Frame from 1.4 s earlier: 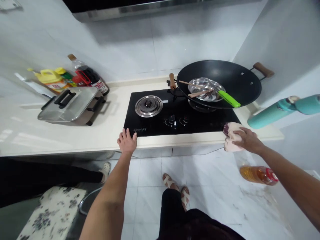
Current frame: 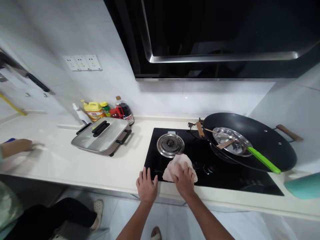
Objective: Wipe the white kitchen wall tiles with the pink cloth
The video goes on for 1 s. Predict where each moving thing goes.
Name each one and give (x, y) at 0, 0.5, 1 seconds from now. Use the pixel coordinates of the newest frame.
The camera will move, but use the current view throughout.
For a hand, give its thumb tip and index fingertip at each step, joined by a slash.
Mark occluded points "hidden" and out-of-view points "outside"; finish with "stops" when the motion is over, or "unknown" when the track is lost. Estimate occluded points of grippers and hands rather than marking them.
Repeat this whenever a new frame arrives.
pink cloth with purple pattern: (179, 167) (168, 175) (185, 186)
left hand: (154, 176)/(149, 168) (164, 181)/(163, 169) (199, 206)/(195, 191)
right hand: (175, 175)/(177, 165) (203, 178)/(202, 176) (226, 185)/(233, 185)

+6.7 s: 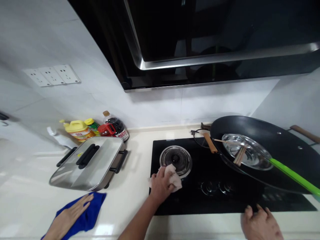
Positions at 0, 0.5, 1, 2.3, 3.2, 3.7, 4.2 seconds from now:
pink cloth with purple pattern: (169, 178) (162, 151) (174, 144) (201, 202) (107, 215) (177, 228) (137, 238)
left hand: (172, 186)/(173, 173) (161, 154)/(163, 148) (183, 145)/(182, 139) (218, 221)/(210, 202) (115, 210)/(109, 204) outside/(181, 228) outside/(143, 234)

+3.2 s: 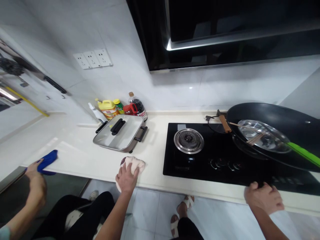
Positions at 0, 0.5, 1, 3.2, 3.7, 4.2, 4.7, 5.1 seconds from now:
pink cloth with purple pattern: (131, 169) (184, 186) (152, 187) hidden outside (309, 187) (290, 172) (248, 168)
left hand: (137, 167)/(132, 163) (192, 203)/(188, 187) (152, 194)/(158, 185) (167, 163)/(160, 161) stops

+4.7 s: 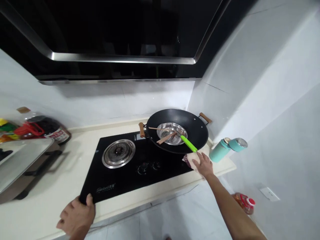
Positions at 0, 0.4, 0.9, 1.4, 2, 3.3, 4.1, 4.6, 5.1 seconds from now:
pink cloth with purple pattern: (193, 160) (169, 168) (188, 166) (162, 158) (153, 156) (158, 156) (141, 189) (147, 150) (136, 161)
right hand: (194, 159)/(198, 152) (165, 173)/(169, 167) (185, 166)/(188, 162) (162, 156)/(161, 153) (151, 154)/(152, 151) (154, 156)/(155, 153) (144, 195)/(142, 190) (148, 155)/(147, 151) (137, 165)/(137, 160)

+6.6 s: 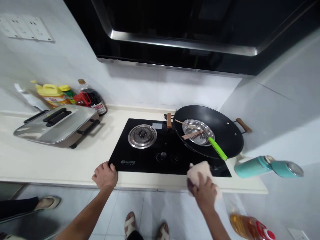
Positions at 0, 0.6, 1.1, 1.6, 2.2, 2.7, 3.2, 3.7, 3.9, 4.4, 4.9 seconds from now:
pink cloth with purple pattern: (200, 177) (165, 180) (213, 176) (176, 176) (221, 185) (161, 181) (113, 179) (121, 173) (122, 173) (147, 169) (124, 163)
left hand: (111, 164)/(108, 163) (111, 163)/(108, 162) (111, 164)/(108, 162) (111, 163)/(108, 163) (111, 164)/(108, 163) (112, 165)/(110, 164) (95, 174)/(99, 172) (85, 180)/(94, 178) (102, 180)/(109, 176) (157, 184)/(158, 168) (128, 169)/(128, 158)
right hand: (197, 185)/(199, 174) (165, 194)/(161, 183) (214, 181)/(216, 174) (174, 182)/(171, 172) (221, 193)/(217, 182) (160, 191)/(156, 178) unknown

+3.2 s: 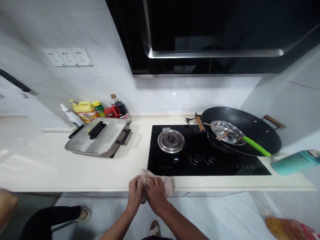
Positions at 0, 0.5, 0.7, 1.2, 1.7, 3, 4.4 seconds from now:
pink cloth with purple pattern: (155, 183) (162, 176) (167, 175) (184, 170) (161, 167) (160, 189) (142, 134)
left hand: (140, 179)/(140, 177) (139, 183)/(141, 182) (152, 183)/(155, 180) (199, 185)/(194, 169) (166, 172)/(163, 161) (162, 205)/(167, 192) (144, 134)/(141, 130)

